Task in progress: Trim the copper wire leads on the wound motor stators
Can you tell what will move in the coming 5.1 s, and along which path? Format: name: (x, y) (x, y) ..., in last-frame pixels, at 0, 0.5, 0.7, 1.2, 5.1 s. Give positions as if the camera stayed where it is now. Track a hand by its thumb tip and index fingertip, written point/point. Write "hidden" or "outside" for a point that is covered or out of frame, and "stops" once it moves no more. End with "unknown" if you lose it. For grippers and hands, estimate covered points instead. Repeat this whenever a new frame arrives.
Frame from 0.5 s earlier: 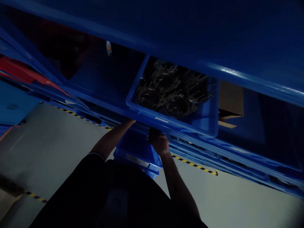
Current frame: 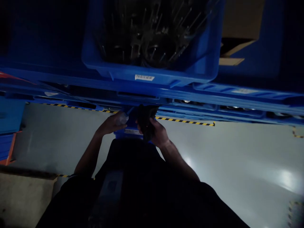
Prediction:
small translucent bottle: (122, 118) (117, 137) (117, 138) (110, 144) (142, 89)
dark cloth: (146, 121) (152, 123) (150, 125) (140, 129) (125, 129)
left hand: (128, 125)/(126, 113) (126, 145)/(125, 128) (126, 145)/(125, 130) (115, 150)/(113, 139) (124, 133)/(125, 128)
right hand: (150, 116)/(142, 122) (152, 124)/(148, 124) (151, 126)/(146, 125) (141, 131)/(137, 133) (135, 134)/(133, 131)

